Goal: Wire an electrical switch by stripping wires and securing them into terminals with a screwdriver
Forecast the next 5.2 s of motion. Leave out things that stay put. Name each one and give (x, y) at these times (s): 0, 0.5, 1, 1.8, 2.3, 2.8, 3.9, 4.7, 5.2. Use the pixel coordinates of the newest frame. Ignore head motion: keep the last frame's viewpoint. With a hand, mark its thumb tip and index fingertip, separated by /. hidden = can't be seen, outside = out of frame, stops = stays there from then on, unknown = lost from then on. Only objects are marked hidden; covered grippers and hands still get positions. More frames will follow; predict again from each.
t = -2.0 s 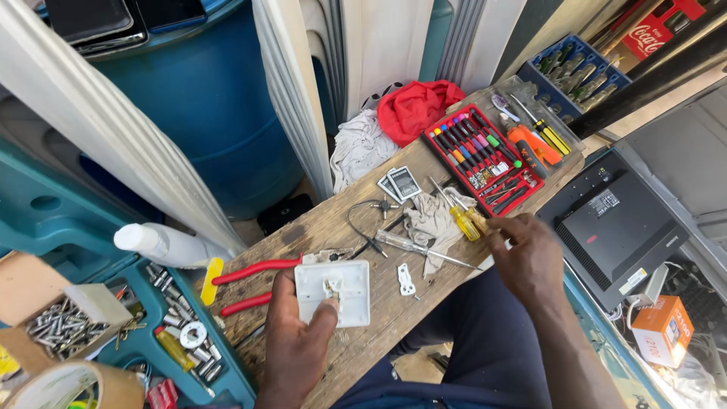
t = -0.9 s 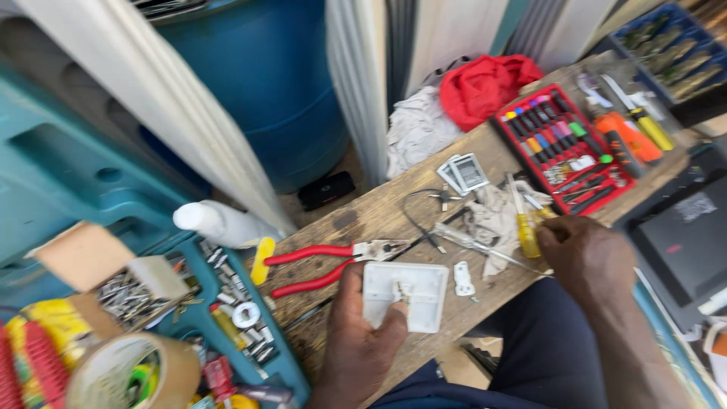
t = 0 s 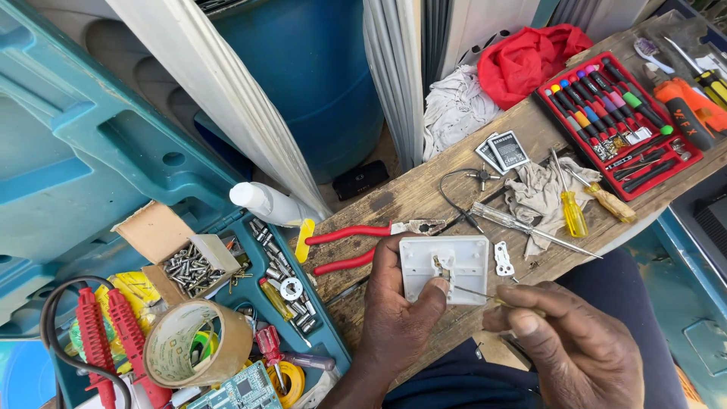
white square switch plate: (444, 270) (445, 271) (439, 265) (439, 268) (436, 268) (434, 270) (432, 276) (435, 279) (434, 281)
thin screwdriver with slim yellow handle: (498, 299) (485, 296) (466, 299) (464, 295) (463, 292) (460, 297) (512, 309) (490, 294) hidden
left hand: (441, 281)/(422, 246) (444, 286)/(423, 247) (440, 281)/(417, 245) (440, 284)/(419, 244) (436, 282)/(415, 239) (427, 278)/(414, 241) (422, 284)/(417, 236) stops
right hand: (515, 315)/(505, 290) (504, 321)/(488, 300) (481, 339)/(467, 311) (482, 340)/(471, 304) (484, 326)/(469, 300) (479, 333)/(466, 302) (533, 268)/(503, 266) (470, 294)/(470, 297) (472, 294)/(475, 319)

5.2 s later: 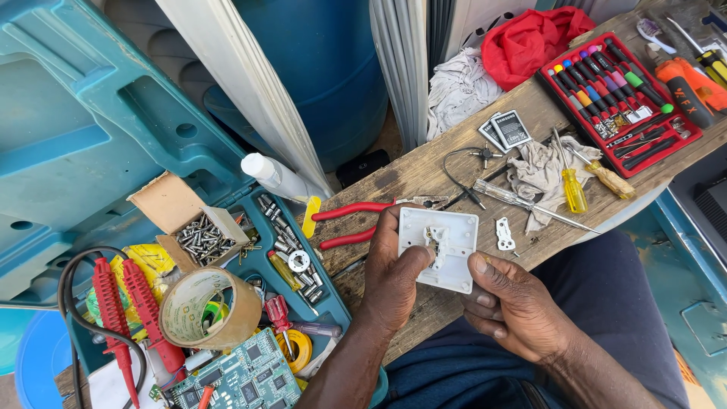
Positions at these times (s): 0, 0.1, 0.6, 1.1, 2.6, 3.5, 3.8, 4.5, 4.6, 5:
left hand: (427, 254)/(422, 215) (426, 256)/(421, 216) (430, 255)/(426, 218) (431, 256)/(427, 218) (428, 254)/(431, 216) (428, 257)/(433, 213) (425, 256)/(433, 212) (419, 255)/(441, 212) stops
right hand: (474, 261)/(476, 285) (474, 262)/(480, 284) (475, 266)/(446, 253) (479, 268)/(477, 292) (472, 265)/(447, 260) (474, 267)/(477, 293) (469, 269)/(453, 283) (464, 277)/(446, 283) (462, 278)/(445, 285) (462, 280)/(437, 262)

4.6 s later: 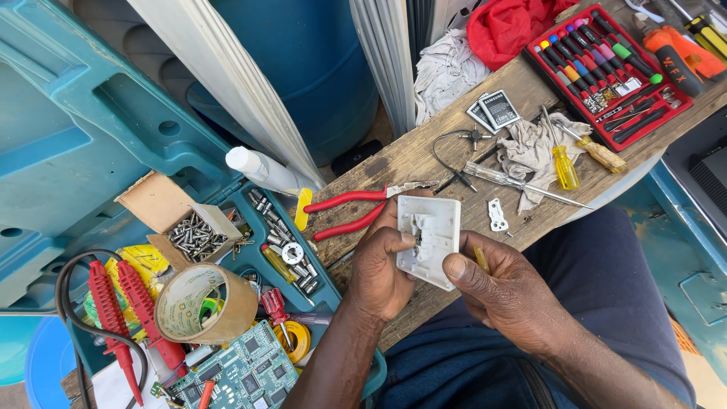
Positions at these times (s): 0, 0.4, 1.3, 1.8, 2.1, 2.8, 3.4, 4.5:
white square switch plate: (428, 241) (429, 241) (429, 239) (430, 240) (432, 240) (438, 230) (429, 239) (463, 212)
thin screwdriver with slim yellow handle: (480, 259) (485, 257) (484, 256) (484, 255) (485, 254) (495, 249) (478, 271) (540, 235)
small brass terminal: hidden hidden hidden hidden hidden (435, 240) hidden (415, 259)
left hand: (408, 242)/(428, 196) (410, 244)/(429, 196) (412, 244)/(426, 197) (412, 243)/(427, 196) (415, 241)/(429, 199) (408, 212)/(426, 191) (392, 204)/(436, 223) (422, 211)/(450, 213)
right hand: (451, 262)/(437, 270) (452, 265)/(428, 248) (458, 258)/(452, 277) (458, 261)/(440, 254) (459, 260)/(440, 250) (467, 239)/(470, 270) (439, 265)/(444, 230) (504, 216)/(491, 221)

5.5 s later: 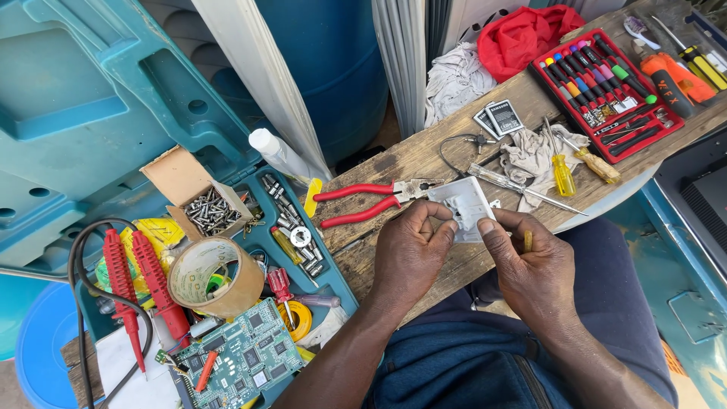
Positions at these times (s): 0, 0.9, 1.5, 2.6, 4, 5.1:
white square switch plate: (461, 210) (462, 214) (461, 221) (440, 242) stops
thin screwdriver with slim yellow handle: (527, 240) (529, 236) (527, 235) hidden (458, 234) (462, 248)
small brass terminal: hidden hidden (447, 219) hidden (430, 237) (433, 237)
left hand: (450, 227)/(449, 219) (450, 228)/(441, 208) (447, 230)/(444, 218) (415, 231)/(415, 226) (423, 240)/(426, 240) (425, 237)/(424, 244)
right hand: (486, 222)/(489, 212) (496, 215)/(491, 210) (492, 222)/(487, 218) (500, 227)/(488, 228) (470, 227)/(456, 232) (460, 249)/(457, 237)

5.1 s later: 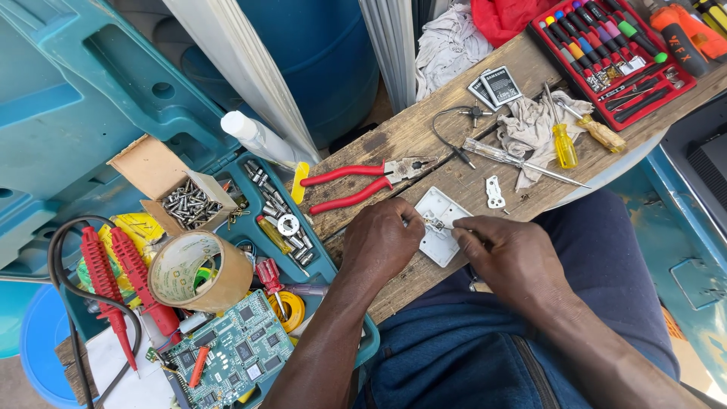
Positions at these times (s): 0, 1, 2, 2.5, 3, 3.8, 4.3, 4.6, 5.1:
white square switch plate: (438, 226) (439, 227) (449, 210) (446, 219) (447, 219) (448, 216) (453, 221) (455, 224) (460, 225)
thin screwdriver with slim yellow handle: (457, 229) (473, 220) (480, 217) (486, 212) (495, 210) (458, 197) (463, 196) (467, 191) (470, 198)
left hand: (417, 220)/(416, 227) (417, 215)/(410, 208) (440, 203)/(441, 218) (439, 216)/(442, 208) (425, 210)/(442, 194) (426, 201)/(436, 188) (450, 228)/(439, 190) (453, 232)/(443, 197) (454, 232)/(445, 195)
right hand: (454, 231)/(451, 218) (464, 230)/(462, 215) (459, 224)/(460, 194) (482, 223)/(478, 205) (481, 217)/(481, 200) (456, 184)/(453, 174) (464, 196)/(460, 190) (464, 194)/(462, 187) (468, 197)/(464, 194)

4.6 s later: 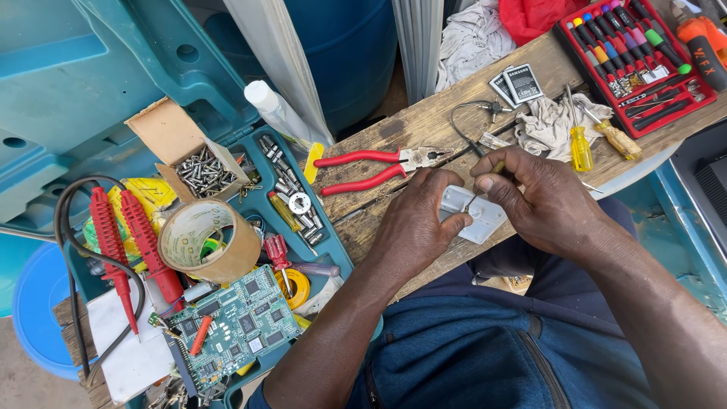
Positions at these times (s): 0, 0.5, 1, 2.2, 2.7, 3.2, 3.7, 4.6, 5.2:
white square switch plate: (470, 214) (475, 215) (474, 215) (471, 218) (469, 220) (463, 226) (459, 230) stops
thin screwdriver with slim yellow handle: (485, 182) (488, 189) (486, 192) (484, 184) (481, 179) (478, 185) (474, 193) (474, 209) (471, 226)
left hand: (467, 222)/(461, 186) (468, 222)/(463, 184) (470, 223)/(463, 185) (471, 224)/(458, 193) (464, 223)/(458, 189) (457, 220)/(463, 203) (448, 219)/(457, 209) (451, 220)/(451, 208) (447, 219)/(449, 217)
right hand: (482, 184)/(480, 178) (487, 187)/(482, 184) (485, 191)/(478, 191) (474, 187)/(470, 178) (478, 180)/(468, 174) (472, 180)/(479, 169) (478, 191)/(474, 179) (489, 203)/(473, 204) (484, 232)/(471, 222)

